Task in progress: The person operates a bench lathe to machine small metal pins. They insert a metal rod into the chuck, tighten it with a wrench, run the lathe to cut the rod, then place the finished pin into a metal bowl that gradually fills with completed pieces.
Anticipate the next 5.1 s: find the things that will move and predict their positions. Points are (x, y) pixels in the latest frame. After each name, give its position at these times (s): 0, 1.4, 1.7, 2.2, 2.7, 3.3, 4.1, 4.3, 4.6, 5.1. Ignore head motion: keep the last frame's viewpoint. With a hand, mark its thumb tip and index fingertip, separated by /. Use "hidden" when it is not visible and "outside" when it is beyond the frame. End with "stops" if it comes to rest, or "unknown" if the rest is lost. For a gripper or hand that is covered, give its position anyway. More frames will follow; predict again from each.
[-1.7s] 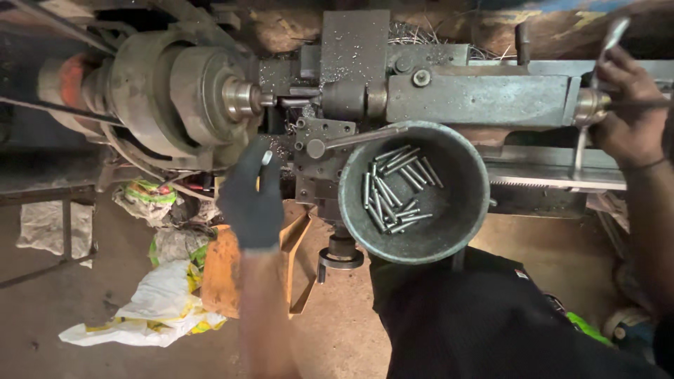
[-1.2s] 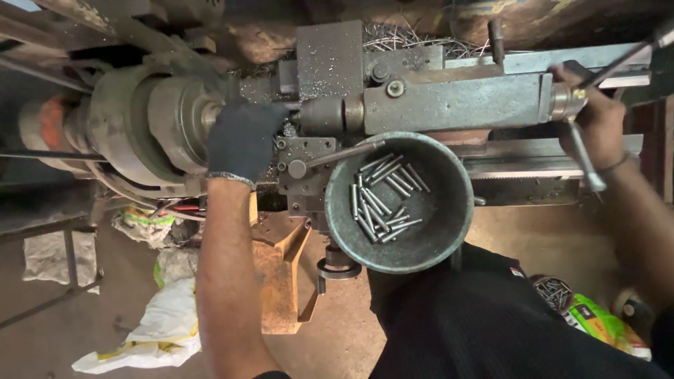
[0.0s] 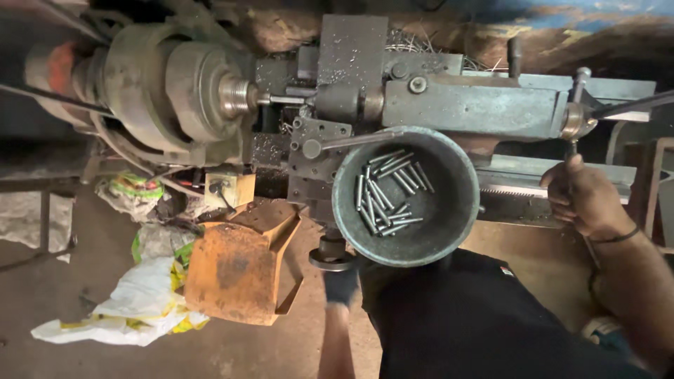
spoked steel tailstock handle: (577, 118) (571, 115) (563, 114) (542, 116) (547, 120) (549, 121) (547, 120) (550, 116) stops
left hand: (350, 255)/(335, 253) (292, 245)/(288, 246) (361, 215)/(361, 192) (385, 171)/(382, 164) (284, 91)/(288, 74) (266, 102)/(283, 90) (250, 162)/(246, 153) (284, 225)/(287, 215) (309, 255)/(318, 258) (310, 257)/(313, 242)
right hand: (577, 153)/(545, 186) (615, 49)/(631, 39) (592, 89)/(613, 62) (570, 110)/(565, 95) (541, 134)/(544, 121) (542, 136)/(543, 126) (547, 134)/(529, 135) (555, 125)/(526, 135) stops

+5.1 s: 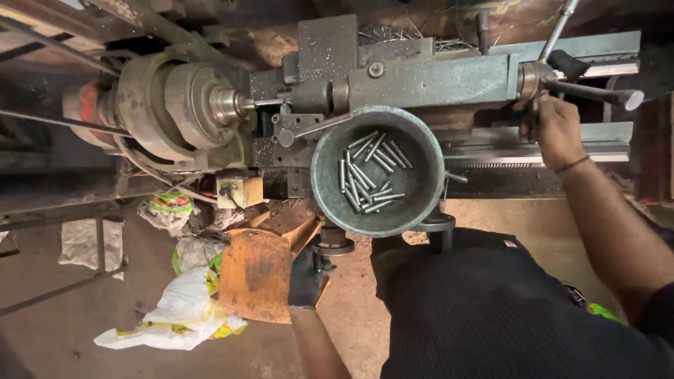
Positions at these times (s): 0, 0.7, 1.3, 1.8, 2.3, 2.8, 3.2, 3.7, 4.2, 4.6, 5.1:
spoked steel tailstock handle: (537, 81) (536, 82) (530, 79) (528, 76) (515, 78) stops
small steel pin: hidden hidden hidden hidden hidden (365, 159) (363, 147) (364, 147) (365, 152) (329, 149) (354, 152)
small steel pin: hidden hidden hidden hidden hidden hidden (368, 162) (368, 157) (377, 161) (341, 157) (364, 160)
left hand: (322, 250)/(325, 237) (332, 244)/(312, 240) (315, 237)/(306, 239) (376, 213)/(366, 187) (377, 177)/(369, 166) (358, 155)/(360, 130) (353, 149)/(355, 132) (361, 157)/(357, 135) (361, 153)/(362, 141) (330, 169)/(321, 147) (357, 163)/(348, 149)
right hand: (542, 92)/(519, 107) (546, 96)/(514, 116) (523, 77)/(523, 71) (560, 53)/(555, 50) (533, 62)/(539, 58) (532, 67)/(536, 62) (524, 74)/(529, 64) (525, 86)/(528, 80) (519, 91)/(527, 87) (528, 90)/(534, 87) (526, 89)/(527, 83)

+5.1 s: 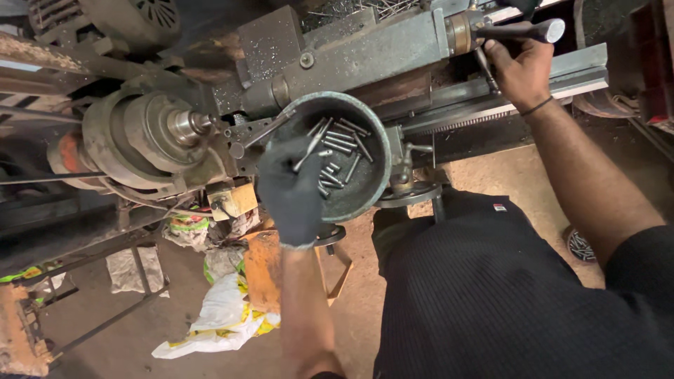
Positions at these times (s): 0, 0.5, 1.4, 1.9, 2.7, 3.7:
spoked steel tailstock handle: (470, 32) (467, 33) (477, 34) (489, 35) (474, 31) (494, 14)
small steel pin: (311, 148) hidden hidden (236, 114) (227, 115) (227, 115)
left hand: (317, 158)/(303, 147) (337, 140)/(341, 127) (221, 114)/(225, 102) (224, 122)/(234, 107) (284, 224)/(286, 220) (325, 232)/(332, 225)
right hand: (486, 37)/(486, 30) (491, 39)/(496, 29) (482, 16)/outside (525, 52)/(529, 57) outside outside

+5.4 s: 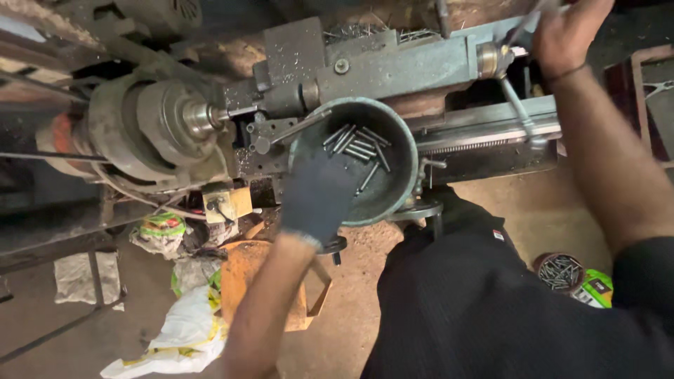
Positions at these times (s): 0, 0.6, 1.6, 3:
spoked steel tailstock handle: hidden (490, 64) (494, 62) (502, 55)
small steel pin: hidden (245, 127) (248, 114) (247, 107)
left hand: (358, 178)/(357, 170) (257, 125)/(264, 117) (238, 116)/(242, 107) (329, 245)/(327, 249)

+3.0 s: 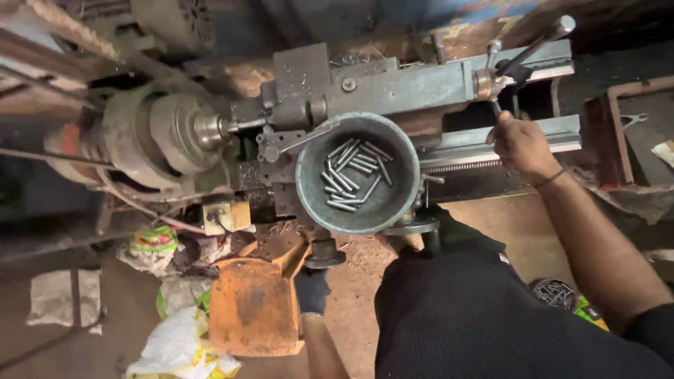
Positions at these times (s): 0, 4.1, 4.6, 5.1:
round grey metal bowl: (357, 174) (357, 174) (357, 171) (368, 187)
spoked steel tailstock handle: (492, 83) hidden (489, 82) (478, 86)
small cross-slide handwheel: (324, 259) hidden (338, 251) (338, 251)
right hand: (505, 113)/(492, 142) (486, 151)/(483, 135) (517, 129)/(506, 141) (503, 134)/(496, 147)

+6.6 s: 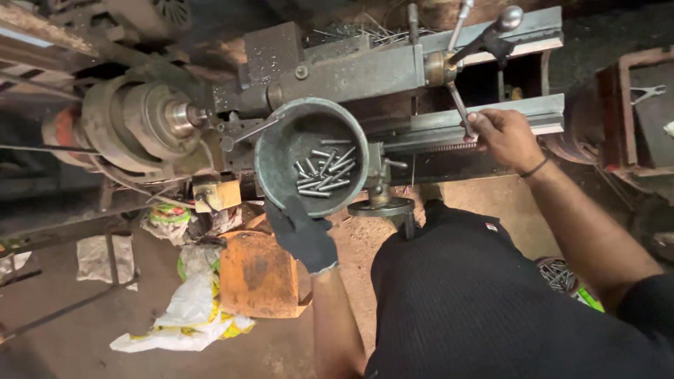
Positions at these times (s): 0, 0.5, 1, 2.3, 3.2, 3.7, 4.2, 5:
spoked steel tailstock handle: (445, 66) (441, 69) (451, 74) (463, 66) (487, 59) (487, 57) (477, 58) (474, 58)
small cross-slide handwheel: (300, 233) (300, 233) (300, 233) (300, 233) (322, 237) (315, 236) stops
small steel pin: hidden hidden (297, 147) (233, 112) stops
left hand: (294, 199)/(278, 189) (324, 177)/(310, 162) (290, 159)/(293, 147) (225, 117)/(220, 108) (341, 236)/(339, 241) (319, 239)/(301, 228) (291, 230)/(319, 230) (310, 234)/(309, 227)
right hand: (472, 116)/(468, 131) (470, 119)/(467, 134) (491, 105)/(483, 112) (580, 68)/(555, 81) outside outside outside (490, 15)/outside

